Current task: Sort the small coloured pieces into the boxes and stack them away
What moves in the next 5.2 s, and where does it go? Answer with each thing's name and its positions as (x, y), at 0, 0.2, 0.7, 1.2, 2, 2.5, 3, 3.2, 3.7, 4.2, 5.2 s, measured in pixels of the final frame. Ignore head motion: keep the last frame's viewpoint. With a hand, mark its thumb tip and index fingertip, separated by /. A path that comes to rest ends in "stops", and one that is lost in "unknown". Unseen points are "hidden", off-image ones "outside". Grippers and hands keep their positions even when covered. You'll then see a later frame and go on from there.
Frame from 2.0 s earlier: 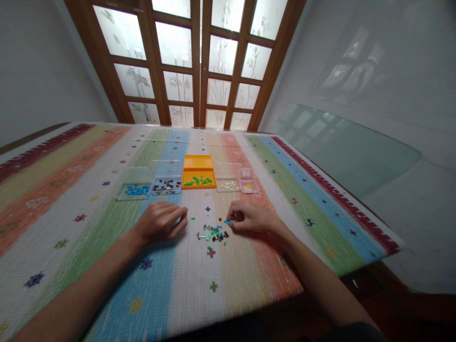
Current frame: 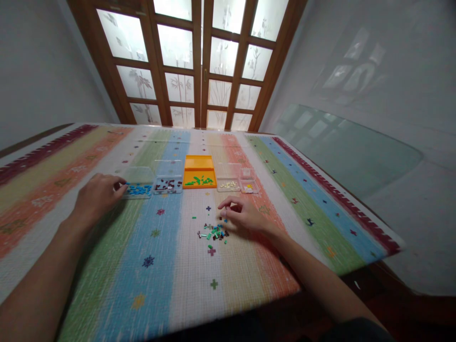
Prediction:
left hand: (126, 185)/(125, 185) (127, 186)/(125, 186) (126, 185)/(124, 185) (130, 184)/(127, 184) (152, 188)/(151, 190) (196, 219)/(197, 220) (210, 229)/(210, 231) (209, 228)/(212, 226) (177, 197)/(177, 196) (141, 186)/(139, 188) (144, 189)/(142, 196)
right hand: (220, 215)/(219, 212) (220, 215)/(220, 213) (220, 217)/(219, 216) (219, 218)/(218, 218) (228, 221)/(222, 219) (223, 223)/(223, 222) (213, 227)/(214, 228) (213, 226)/(214, 226) (218, 215)/(219, 217) (220, 214)/(221, 216) (225, 227)/(218, 223)

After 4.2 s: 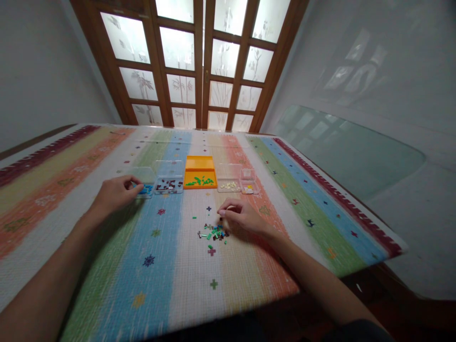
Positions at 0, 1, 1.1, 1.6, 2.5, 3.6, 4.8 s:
left hand: (142, 186)/(140, 188) (146, 189)/(143, 196) (151, 192)/(148, 199) (171, 204)/(167, 211) (179, 212)/(178, 218) (181, 214)/(180, 219) (208, 228)/(214, 226)
right hand: (220, 214)/(221, 216) (225, 228)/(218, 224) (226, 229)/(218, 226) (222, 227)/(216, 228) (223, 225)/(219, 227) (221, 228)/(218, 229) (213, 228)/(216, 226)

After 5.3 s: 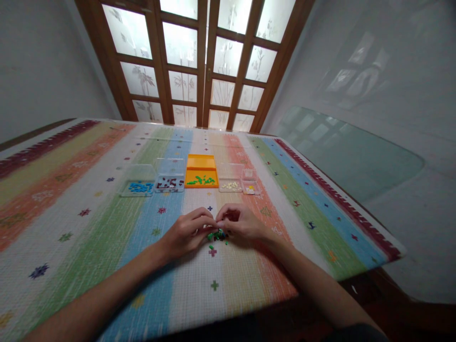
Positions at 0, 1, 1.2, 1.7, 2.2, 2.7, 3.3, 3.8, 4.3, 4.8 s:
small blue piece: hidden hidden (217, 228) (215, 230) (166, 186) hidden hidden hidden hidden hidden
left hand: (213, 228)/(219, 229) (215, 229)/(217, 229) (214, 230)/(217, 231) (214, 231)/(216, 232) (165, 187)/(164, 187) (133, 184)/(131, 184) (127, 184)/(127, 186) (177, 207)/(175, 212) (207, 231)/(208, 232) (209, 234)/(214, 233)

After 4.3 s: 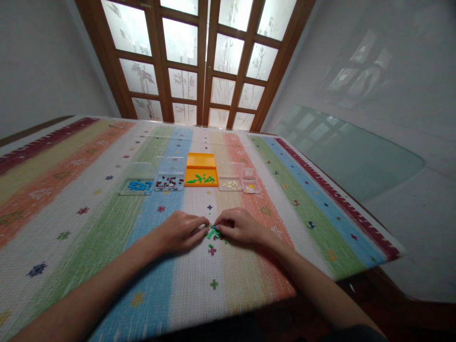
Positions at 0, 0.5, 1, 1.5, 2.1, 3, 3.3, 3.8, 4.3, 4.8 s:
small blue piece: hidden hidden (223, 233) (222, 229) (222, 227) (215, 219) (214, 217) (210, 213) (210, 210) (153, 174)
left hand: (207, 230)/(208, 231) (209, 233)/(214, 232) (209, 232)/(215, 230) (210, 232)/(213, 233) (209, 230)/(214, 233) (215, 226)/(215, 222) (215, 223)/(216, 220) (209, 217)/(211, 213) (208, 214)/(208, 210) (151, 177)/(150, 173)
right hand: (218, 229)/(215, 230) (220, 230)/(215, 230) (231, 235)/(223, 235) (228, 233)/(223, 234) (228, 228)/(223, 227) (216, 224)/(215, 223) (216, 222)/(214, 222) (217, 222)/(206, 217) (214, 223)/(204, 215) (218, 218)/(212, 211)

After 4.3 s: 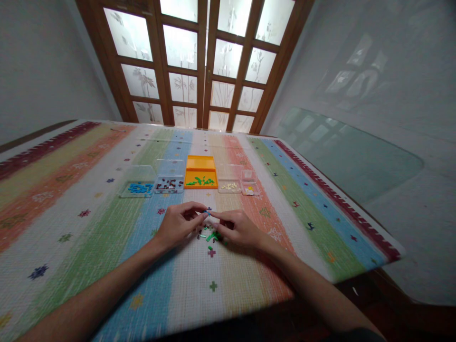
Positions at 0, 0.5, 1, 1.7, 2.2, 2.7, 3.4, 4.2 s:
small blue piece: (209, 212) (153, 177) hidden hidden hidden hidden hidden hidden
left hand: (207, 216)/(208, 212) (151, 180)/(150, 176) (141, 183)/(141, 180) (137, 178)/(135, 180) (198, 212)/(186, 224) (197, 219)/(207, 213) (204, 230)/(207, 231) (206, 226)/(208, 227)
right hand: (213, 225)/(204, 217) (217, 220)/(211, 213) (219, 220)/(213, 219) (219, 220)/(214, 220) (218, 220)/(214, 221) (225, 212)/(220, 211) (224, 222)/(221, 224) (218, 222)/(213, 223)

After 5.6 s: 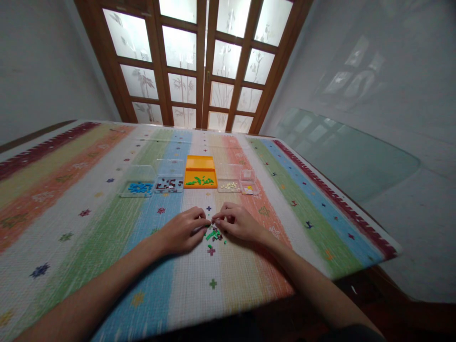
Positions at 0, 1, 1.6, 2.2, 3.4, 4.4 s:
left hand: (206, 229)/(213, 229) (207, 226)/(210, 227) (208, 221)/(216, 219) (172, 188)/(175, 187) (194, 213)/(202, 213) (203, 226)/(210, 229)
right hand: (217, 222)/(212, 222) (215, 222)/(215, 226) (214, 219)/(212, 224) (217, 216)/(214, 219) (219, 230)/(213, 232) (221, 236)/(213, 235)

